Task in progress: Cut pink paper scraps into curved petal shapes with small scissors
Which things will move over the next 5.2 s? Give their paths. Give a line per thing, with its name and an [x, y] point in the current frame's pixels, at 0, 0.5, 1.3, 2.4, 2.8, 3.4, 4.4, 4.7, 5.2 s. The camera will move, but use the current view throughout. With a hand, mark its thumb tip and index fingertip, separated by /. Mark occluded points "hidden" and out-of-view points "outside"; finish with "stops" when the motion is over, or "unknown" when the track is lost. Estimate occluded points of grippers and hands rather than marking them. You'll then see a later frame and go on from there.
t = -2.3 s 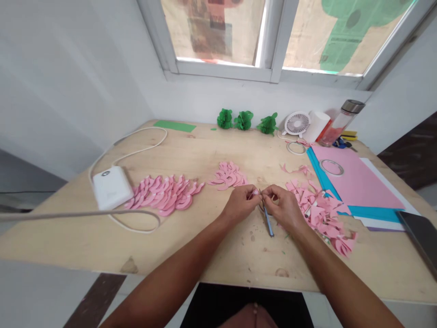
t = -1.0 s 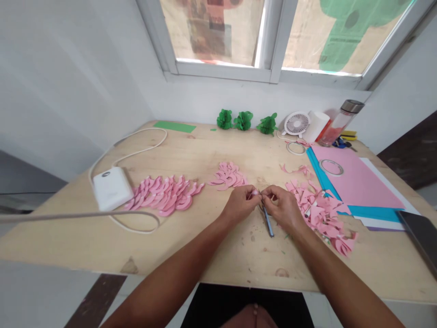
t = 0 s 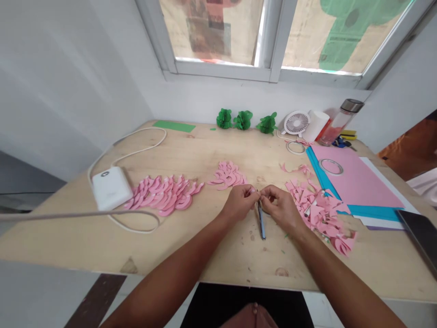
small blue-handled thread snips: [261, 215] [265, 212] [265, 209] [260, 201] [262, 201] [263, 204] stops
left hand: [259, 195]/[253, 202] [259, 195]/[252, 202] [264, 194]/[263, 194] [262, 193]/[260, 196] [262, 195]/[262, 197] [262, 197]/[264, 198] stops
right hand: [262, 199]/[259, 200] [265, 192]/[263, 193] [269, 187]/[270, 191] [268, 193]/[264, 192] [267, 193]/[267, 195] stops

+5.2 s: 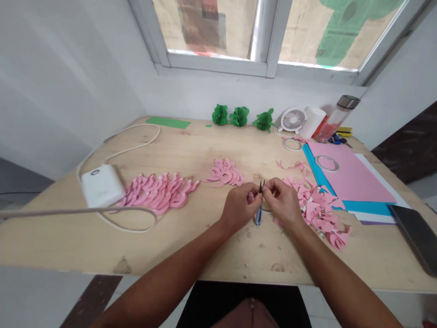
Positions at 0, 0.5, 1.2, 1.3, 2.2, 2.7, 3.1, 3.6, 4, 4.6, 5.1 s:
small blue-handled thread snips: [260, 204] [260, 204] [260, 205] [261, 205] [259, 203] [258, 200] [258, 200] [257, 201] [258, 202] [256, 199] [257, 195]
small pink paper piece: hidden hidden hidden hidden [248, 196] [246, 192] [243, 189] [243, 190] [243, 190] [240, 187] [245, 191]
left hand: [259, 197]/[261, 198] [259, 197]/[261, 198] [259, 197]/[261, 199] [259, 196]/[261, 199] [259, 196]/[260, 197] [259, 192]/[259, 195] stops

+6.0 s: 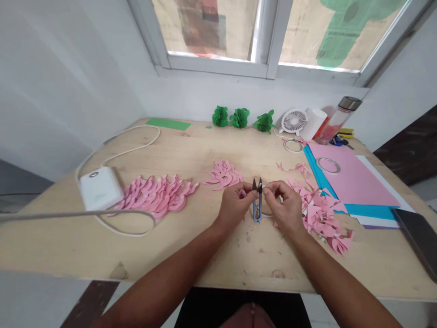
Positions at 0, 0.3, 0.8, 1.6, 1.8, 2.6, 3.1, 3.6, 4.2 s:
right hand: [266, 191]/[266, 194] [267, 188]/[268, 180] [264, 190]/[265, 180] [265, 191]/[268, 179] [265, 190]/[267, 180] [264, 189]/[265, 182] [266, 185]/[263, 182] [266, 187]/[266, 186] [265, 189]/[264, 190]

